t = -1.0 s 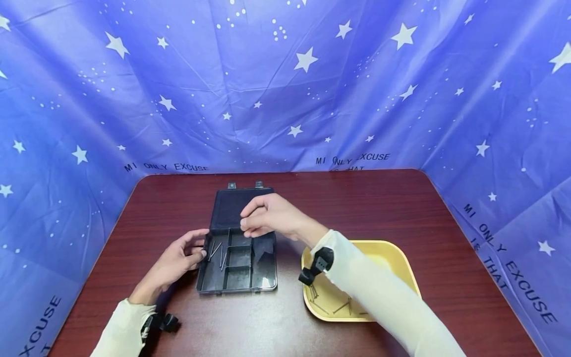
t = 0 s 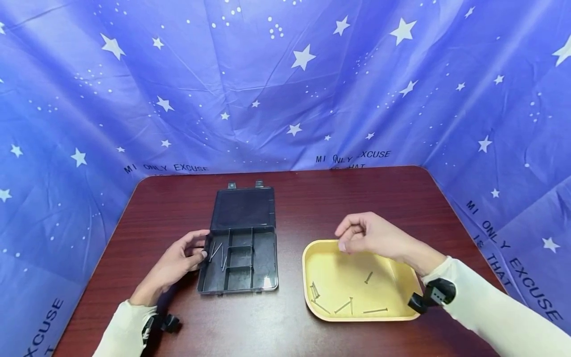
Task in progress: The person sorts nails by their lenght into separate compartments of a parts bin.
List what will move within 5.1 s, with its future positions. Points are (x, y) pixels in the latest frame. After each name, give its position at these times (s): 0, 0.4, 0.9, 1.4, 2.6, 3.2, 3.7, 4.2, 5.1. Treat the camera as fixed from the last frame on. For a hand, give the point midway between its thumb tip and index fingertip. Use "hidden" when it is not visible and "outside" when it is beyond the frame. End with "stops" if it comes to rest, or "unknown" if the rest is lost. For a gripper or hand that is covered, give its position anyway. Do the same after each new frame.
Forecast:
short metal nail: (368, 277) (368, 277) hidden hidden (363, 272) (349, 220) (344, 190) (337, 184) (271, 206)
right hand: (344, 245) (365, 264) (369, 279) (367, 273) (360, 265) (356, 223) (348, 188) (341, 181) (274, 203)

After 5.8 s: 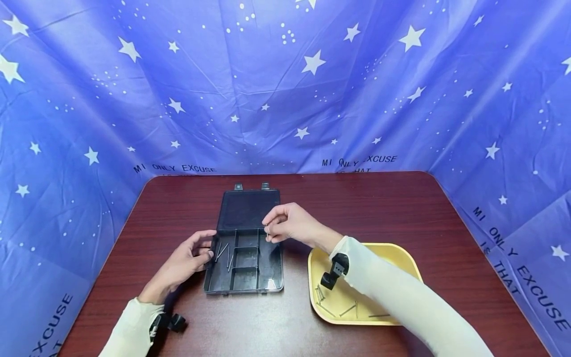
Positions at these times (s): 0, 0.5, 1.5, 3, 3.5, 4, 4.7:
short metal nail: (269, 235) (261, 252) stops
short metal nail: (357, 310) (357, 310) (357, 310) (357, 310) (356, 312) (354, 309) (353, 278)
right hand: (267, 229) (271, 235) (315, 220) (358, 303) (362, 306) (360, 306) (360, 284)

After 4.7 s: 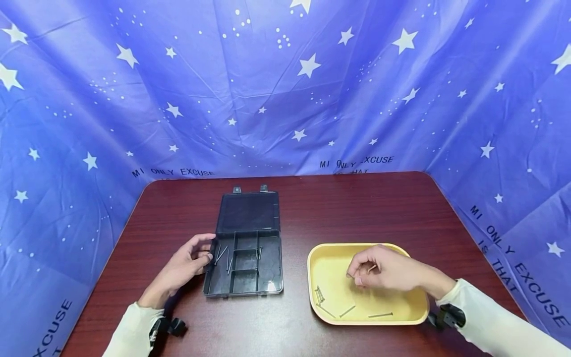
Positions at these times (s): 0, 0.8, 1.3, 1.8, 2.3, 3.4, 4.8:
short metal nail: (351, 278) (345, 212) (344, 183) (342, 181) (303, 203) (265, 257) (265, 257)
right hand: (358, 284) (350, 217) (347, 190) (343, 187) (306, 205) (275, 239) (320, 259)

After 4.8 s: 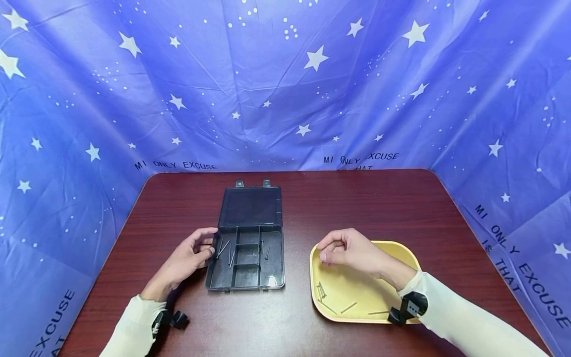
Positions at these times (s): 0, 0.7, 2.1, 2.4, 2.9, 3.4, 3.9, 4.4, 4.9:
short metal nail: (323, 290) (323, 290) (322, 283) (322, 283) (324, 269) (328, 239) (337, 204) (339, 181) (337, 180)
yellow plastic tray: (370, 282) (376, 293) (370, 283) stops
right hand: (324, 256) (337, 293) (333, 288) (332, 289) (335, 277) (335, 244) (340, 210) (342, 187) (340, 186)

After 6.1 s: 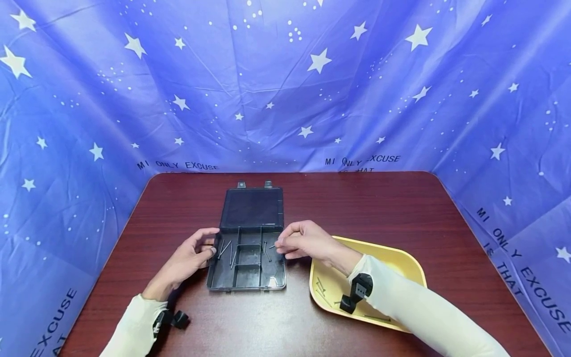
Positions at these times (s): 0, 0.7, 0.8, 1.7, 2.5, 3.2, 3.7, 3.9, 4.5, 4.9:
short metal nail: (321, 284) (321, 284) (321, 284) (321, 284) (322, 279) (322, 276) (327, 242) (327, 222) (336, 198) (336, 197)
right hand: (282, 245) (307, 242) (313, 245) (327, 289) (330, 283) (333, 279) (332, 244) (331, 225) (339, 198) (339, 196)

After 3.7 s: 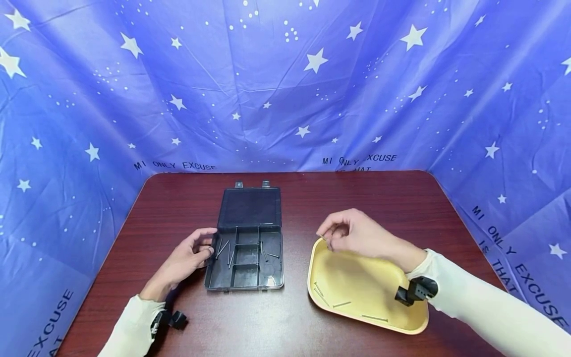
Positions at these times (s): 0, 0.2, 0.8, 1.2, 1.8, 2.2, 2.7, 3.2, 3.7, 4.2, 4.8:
short metal nail: (325, 241) (324, 221) (333, 197) (333, 196) (308, 207) (279, 232) (267, 251) stops
right hand: (329, 243) (328, 224) (336, 197) (336, 195) (310, 207) (280, 228) (275, 238) (296, 235) (315, 261) (324, 289) (325, 291)

